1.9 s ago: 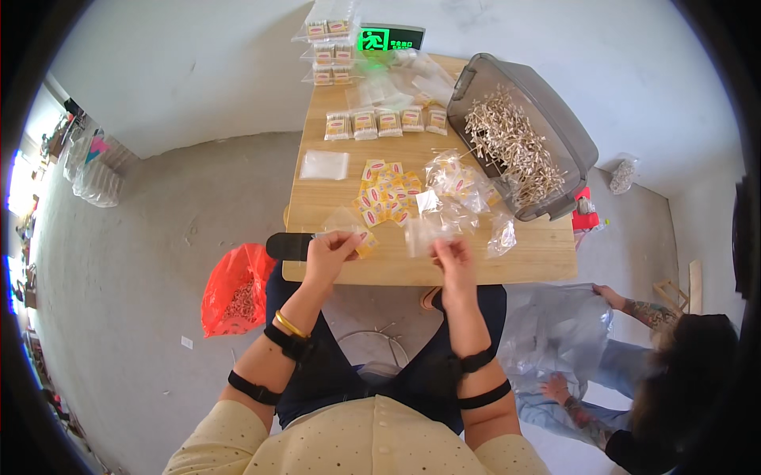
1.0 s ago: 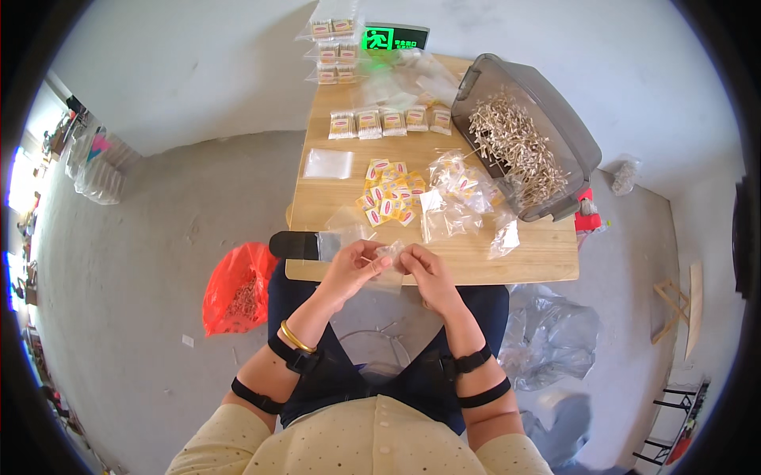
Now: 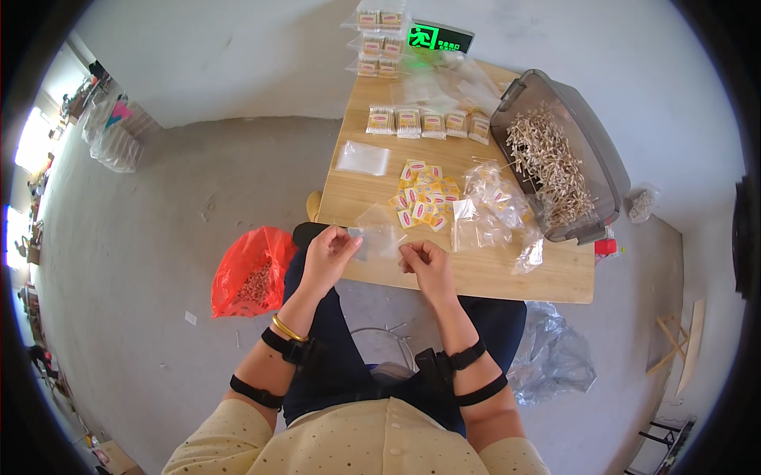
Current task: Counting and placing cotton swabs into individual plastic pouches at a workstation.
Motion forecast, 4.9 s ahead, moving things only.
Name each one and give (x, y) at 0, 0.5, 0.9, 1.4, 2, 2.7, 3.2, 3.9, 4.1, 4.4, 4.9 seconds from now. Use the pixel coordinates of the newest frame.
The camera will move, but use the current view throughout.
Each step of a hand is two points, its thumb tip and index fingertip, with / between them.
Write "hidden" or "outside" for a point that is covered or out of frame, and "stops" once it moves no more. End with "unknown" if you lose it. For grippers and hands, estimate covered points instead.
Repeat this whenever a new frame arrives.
small clear plastic pouch: hidden hidden hidden hidden (432, 279) (372, 240) (375, 239) hidden hidden hidden hidden
small clear plastic pouch: hidden hidden hidden hidden hidden hidden (505, 232) (449, 274) (446, 276) (435, 279) (423, 255)
left hand: (360, 239)/(353, 242) (376, 211)/(366, 196) (372, 218)/(365, 197) (388, 272)/(383, 233) (431, 264)/(427, 245) (349, 251)/(339, 237) (391, 272)/(387, 233) (433, 266)/(428, 258) (444, 276)/(432, 260) (436, 278)/(426, 268) (410, 253)/(415, 257)
right hand: (401, 251)/(400, 253) (405, 238)/(412, 238) (403, 229)/(415, 227) (434, 235)/(450, 226) (443, 267)/(445, 265) (389, 237)/(393, 236) (499, 242)/(509, 244) (472, 263)/(472, 272) (463, 263)/(466, 274) (448, 258)/(452, 272) (431, 266)/(430, 265)

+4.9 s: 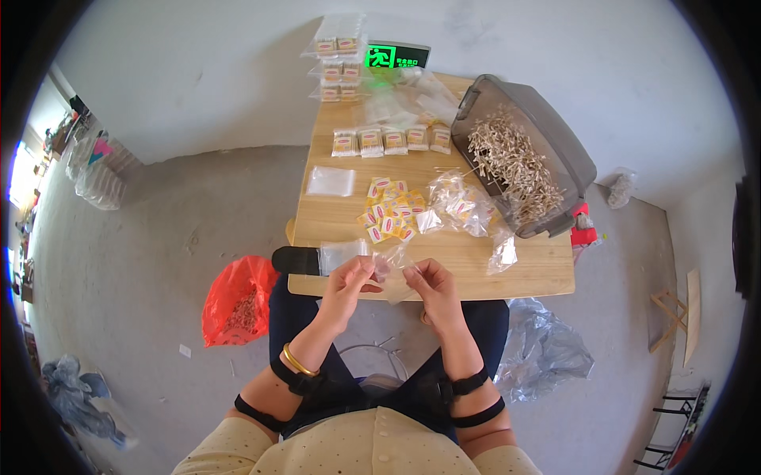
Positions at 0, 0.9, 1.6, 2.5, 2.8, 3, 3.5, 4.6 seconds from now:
small clear plastic pouch: (391, 266) (345, 257) hidden hidden hidden hidden hidden hidden
small clear plastic pouch: hidden hidden (419, 263) (355, 269) (348, 271) (353, 271) (354, 273) (358, 265)
left hand: (378, 265)/(384, 269) (363, 280)/(354, 245) (411, 264)/(417, 256) (358, 268)/(358, 269) (345, 264)/(342, 266) (352, 267)/(345, 270) (351, 274)/(344, 272) (355, 268)/(351, 263)
right hand: (401, 275)/(400, 275) (388, 242)/(397, 234) (434, 265)/(426, 267) (372, 276)/(373, 265) (382, 271)/(384, 267) (374, 279)/(378, 270) (406, 260)/(407, 261) (383, 279)/(385, 282)

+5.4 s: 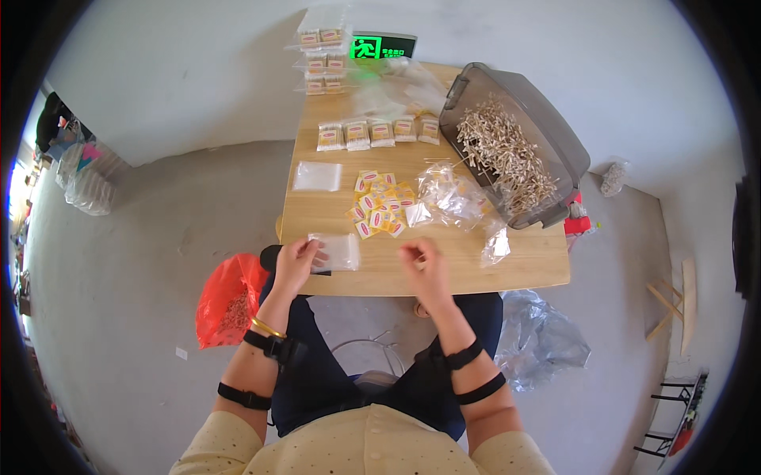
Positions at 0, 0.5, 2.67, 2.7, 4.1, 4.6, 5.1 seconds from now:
small clear plastic pouch: hidden (466, 204) (394, 247) (393, 249) (371, 259) (359, 280) (318, 261)
left hand: (320, 247)/(318, 246) (361, 278)/(346, 241) (405, 255)/(399, 244) (403, 254)/(395, 247) (360, 266)/(354, 247) (352, 272)/(349, 273) (296, 251)/(298, 253)
right hand: (402, 254)/(407, 249) (467, 219)/(478, 222) (407, 250)/(400, 260) (407, 250)/(399, 260) (381, 268)/(385, 266) (365, 280)/(367, 276) (320, 275)/(323, 267)

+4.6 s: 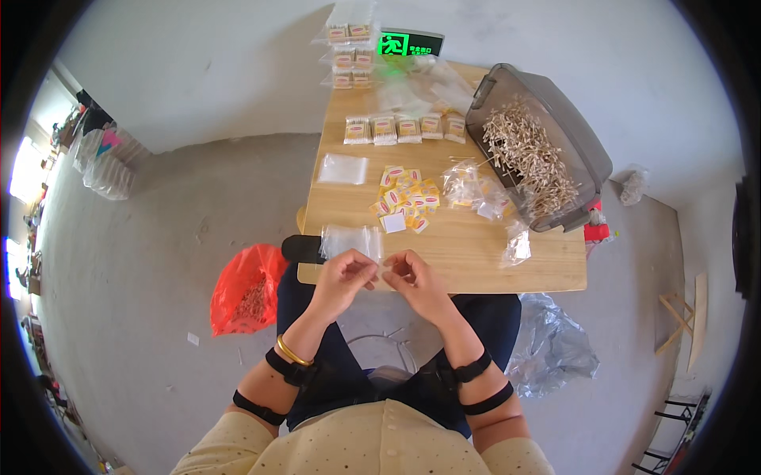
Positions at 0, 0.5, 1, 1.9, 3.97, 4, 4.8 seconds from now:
small clear plastic pouch: (379, 274) (338, 253) (348, 243) hidden hidden hidden hidden
small clear plastic pouch: hidden hidden hidden hidden (417, 194) (411, 209) (388, 251)
left hand: (373, 265)/(370, 266) (317, 242)/(319, 244) (335, 251)/(326, 223) (410, 233)/(403, 221) (381, 239)/(361, 205) (386, 238)/(373, 211) (373, 245)/(372, 253)
right hand: (385, 274)/(387, 271) (340, 267)/(343, 260) (364, 242)/(372, 242) (449, 219)/(450, 222) (437, 199)/(435, 199) (434, 207)/(430, 209) (412, 258)/(408, 258)

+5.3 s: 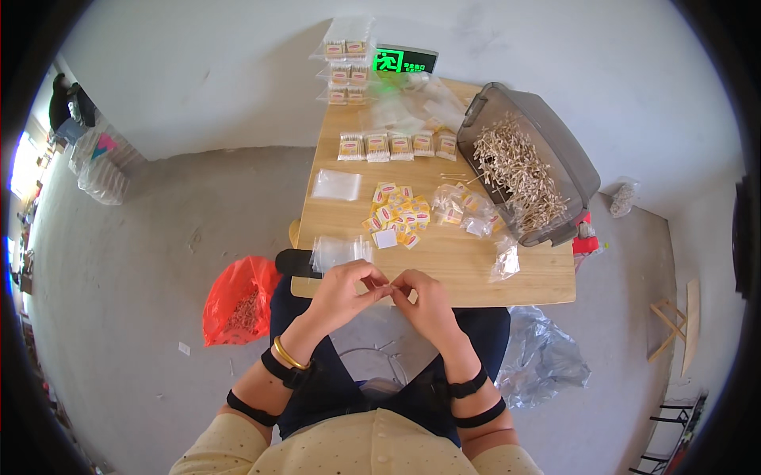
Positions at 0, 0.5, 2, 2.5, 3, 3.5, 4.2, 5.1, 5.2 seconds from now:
stack of clear plastic pouches: (341, 252) (341, 252) (348, 263) (358, 268) (355, 242) (340, 187) (396, 109) (391, 114) (391, 114)
left hand: (386, 291)/(380, 270) (373, 276)/(370, 275) (338, 270)/(332, 259) (351, 279)/(342, 247) (336, 243)/(332, 223) (323, 187)/(312, 175) (320, 186)/(318, 179) (394, 272)/(396, 266) (393, 256)/(394, 253)
right hand: (396, 289)/(400, 289) (397, 285)/(401, 287) (356, 267)/(372, 242) (362, 284)/(374, 259) (368, 246)/(372, 247) (352, 187)/(365, 191) (414, 113)/(420, 118) (436, 219)/(440, 205) (435, 231)/(434, 216)

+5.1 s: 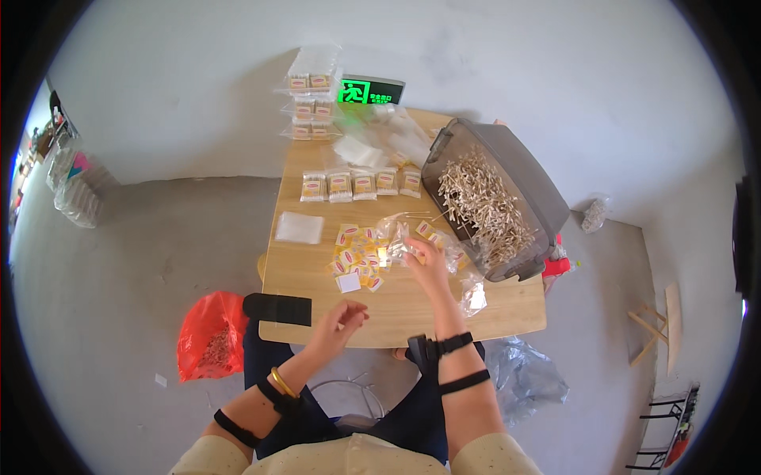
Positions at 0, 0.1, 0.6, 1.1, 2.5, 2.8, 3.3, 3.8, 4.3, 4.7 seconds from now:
small clear plastic pouch: (392, 243) (387, 255) (379, 310) (354, 329) (310, 306) (309, 302) (309, 302) (309, 302) (309, 302) hidden
small clear plastic pouch: hidden (383, 216) (383, 216) (383, 216) (383, 216) (374, 221) (371, 269) (351, 309) (323, 334) (321, 311)
left hand: (362, 316)/(364, 309) (360, 300)/(362, 295) (362, 320)/(364, 320) (349, 324)/(344, 320) (291, 317)/(288, 320) (292, 315)/(281, 309) (345, 274)/(360, 280) (344, 315)/(341, 314) (318, 320)/(312, 323) (316, 321)/(305, 302)
right hand: (404, 259)/(407, 244) (402, 273)/(401, 258) (388, 306)/(383, 306) (369, 313)/(371, 318) (367, 251)/(370, 239) (382, 243)/(380, 228) (406, 276)/(391, 267) (375, 305)/(378, 304) (340, 337)/(340, 337) (333, 296)/(340, 291)

